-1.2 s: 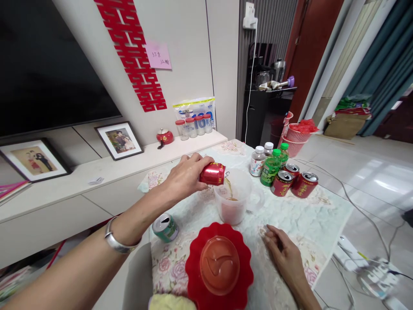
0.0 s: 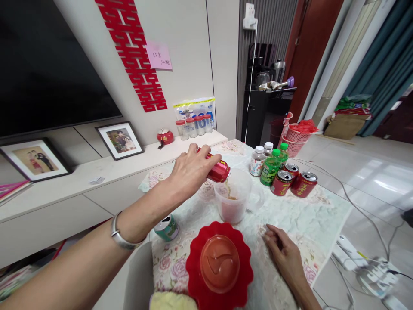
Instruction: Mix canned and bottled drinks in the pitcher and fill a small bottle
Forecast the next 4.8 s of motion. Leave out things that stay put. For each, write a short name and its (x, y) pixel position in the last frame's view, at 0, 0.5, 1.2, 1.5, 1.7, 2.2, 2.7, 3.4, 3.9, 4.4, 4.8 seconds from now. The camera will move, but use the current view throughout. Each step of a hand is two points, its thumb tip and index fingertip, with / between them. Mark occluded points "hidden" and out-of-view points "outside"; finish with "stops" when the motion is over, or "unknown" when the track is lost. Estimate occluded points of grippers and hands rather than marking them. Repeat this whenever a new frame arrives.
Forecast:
red drink can: (217, 169) (220, 166) (223, 169) (226, 172) (227, 172) (226, 176) (166, 164) (160, 205) stops
red can with black rim: (281, 183) (281, 183) (281, 183) (281, 183) (281, 183) (281, 183) (281, 183) (281, 183) (280, 182) (280, 188) (281, 194)
left hand: (205, 170)/(217, 160) (211, 164)/(222, 158) (215, 167)/(225, 162) (220, 170)/(228, 166) (222, 171)/(230, 168) (218, 181)/(230, 166) (176, 177)/(164, 159) (166, 210)/(159, 202) (157, 202)/(158, 203) (159, 205)/(157, 197) (153, 206)/(153, 197)
right hand: (266, 235)/(266, 228) (267, 235)/(266, 228) (267, 235)/(266, 228) (267, 235)/(267, 228) (267, 235)/(266, 228) (267, 235)/(267, 228) (266, 237)/(269, 229) (287, 203)/(293, 199) (279, 185)/(285, 183) unknown

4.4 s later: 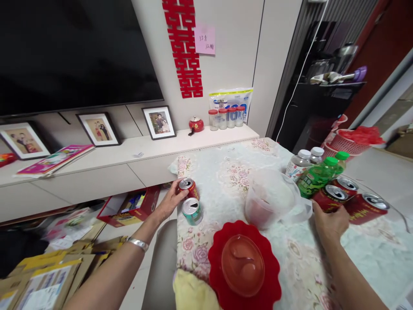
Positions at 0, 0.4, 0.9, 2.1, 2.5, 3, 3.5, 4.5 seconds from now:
red can with black rim: (329, 206) (330, 214) (308, 260) (255, 175) (260, 175) (261, 173) (266, 173) (275, 175)
left hand: (190, 190)/(187, 181) (184, 189)/(183, 180) (239, 258)/(235, 219) (243, 185)/(253, 166) (245, 181)/(258, 166) (242, 176)/(259, 164) (246, 171)/(264, 163) (266, 170)/(272, 170)

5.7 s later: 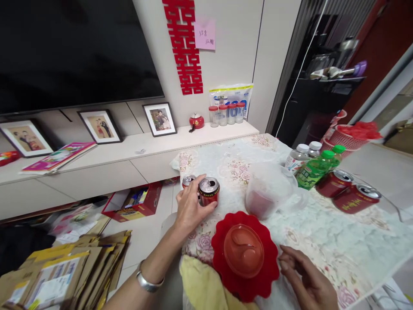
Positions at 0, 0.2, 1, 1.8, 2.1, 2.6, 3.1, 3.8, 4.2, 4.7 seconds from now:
red can with black rim: (208, 192) (210, 195) (216, 202) (213, 199) stops
red can with yellow lettering: (356, 198) (356, 198) hidden (307, 251) (270, 241) (266, 256) (241, 199) (250, 166) (254, 167) (257, 164)
left hand: (212, 201)/(205, 177) (212, 201)/(205, 183) (215, 206)/(214, 192) outside/(263, 224) (284, 282)/(267, 220) (255, 278)/(266, 225) (246, 222)/(245, 186) (241, 174)/(257, 153) (242, 170)/(262, 155) (243, 162)/(264, 153)
right hand: (284, 265)/(281, 250) (311, 256)/(313, 246) unknown

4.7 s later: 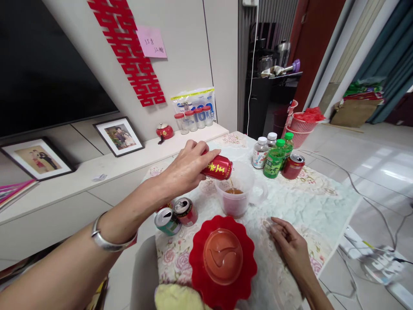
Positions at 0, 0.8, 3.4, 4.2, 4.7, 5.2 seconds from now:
red can with yellow lettering: (216, 167) (222, 166) (170, 188) (178, 195) stops
red can with yellow lettering: (293, 166) (293, 166) (293, 166) (293, 166) (298, 177) (251, 252)
left hand: (201, 169)/(220, 155) (212, 160)/(226, 156) (176, 193)/(181, 173) (180, 184)/(179, 177) (199, 199)/(205, 187) (270, 298)/(249, 221)

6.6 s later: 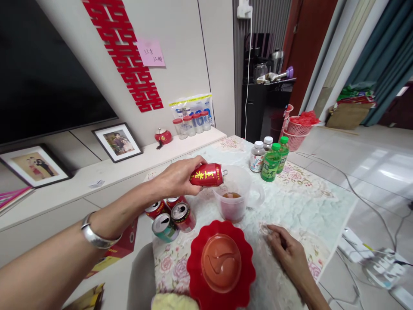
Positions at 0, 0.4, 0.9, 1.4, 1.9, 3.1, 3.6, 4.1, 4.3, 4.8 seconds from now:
red can with yellow lettering: (207, 175) (208, 174) (208, 171) (210, 172) (211, 171) (217, 171) (220, 170) (222, 179) (222, 177) (191, 164)
left hand: (198, 187)/(206, 172) (201, 185)/(208, 170) (198, 182)/(207, 166) (199, 180)/(207, 167) (201, 180)/(209, 166) (203, 175)/(213, 164) (205, 172)/(218, 162) (210, 181)/(220, 172) (212, 182)/(220, 168) (200, 180)/(199, 142)

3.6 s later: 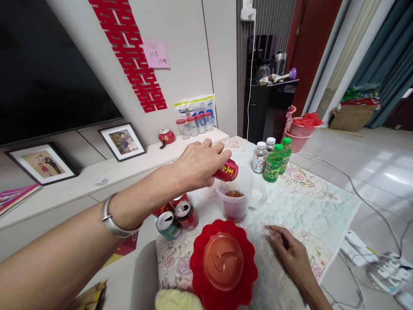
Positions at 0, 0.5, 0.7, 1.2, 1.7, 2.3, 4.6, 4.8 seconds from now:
red can with yellow lettering: (225, 169) (227, 177) (226, 175) (194, 163) (180, 214) (179, 186) (193, 211) (193, 211)
green tea bottle: (273, 164) (273, 164) (273, 164) (273, 164) (273, 164) (273, 164) hidden (264, 252)
left hand: (209, 171)/(221, 161) (213, 180)/(224, 172) (215, 181)/(223, 168) (204, 178)/(203, 142) (211, 224)/(188, 179) (199, 268)/(195, 245) (261, 274)/(245, 236) (269, 277)/(242, 233)
right hand: (271, 235)/(269, 230) (270, 235)/(269, 230) (270, 235)/(269, 231) (273, 235)/(271, 229) (202, 220)/(196, 167) (192, 182)/(183, 159) unknown

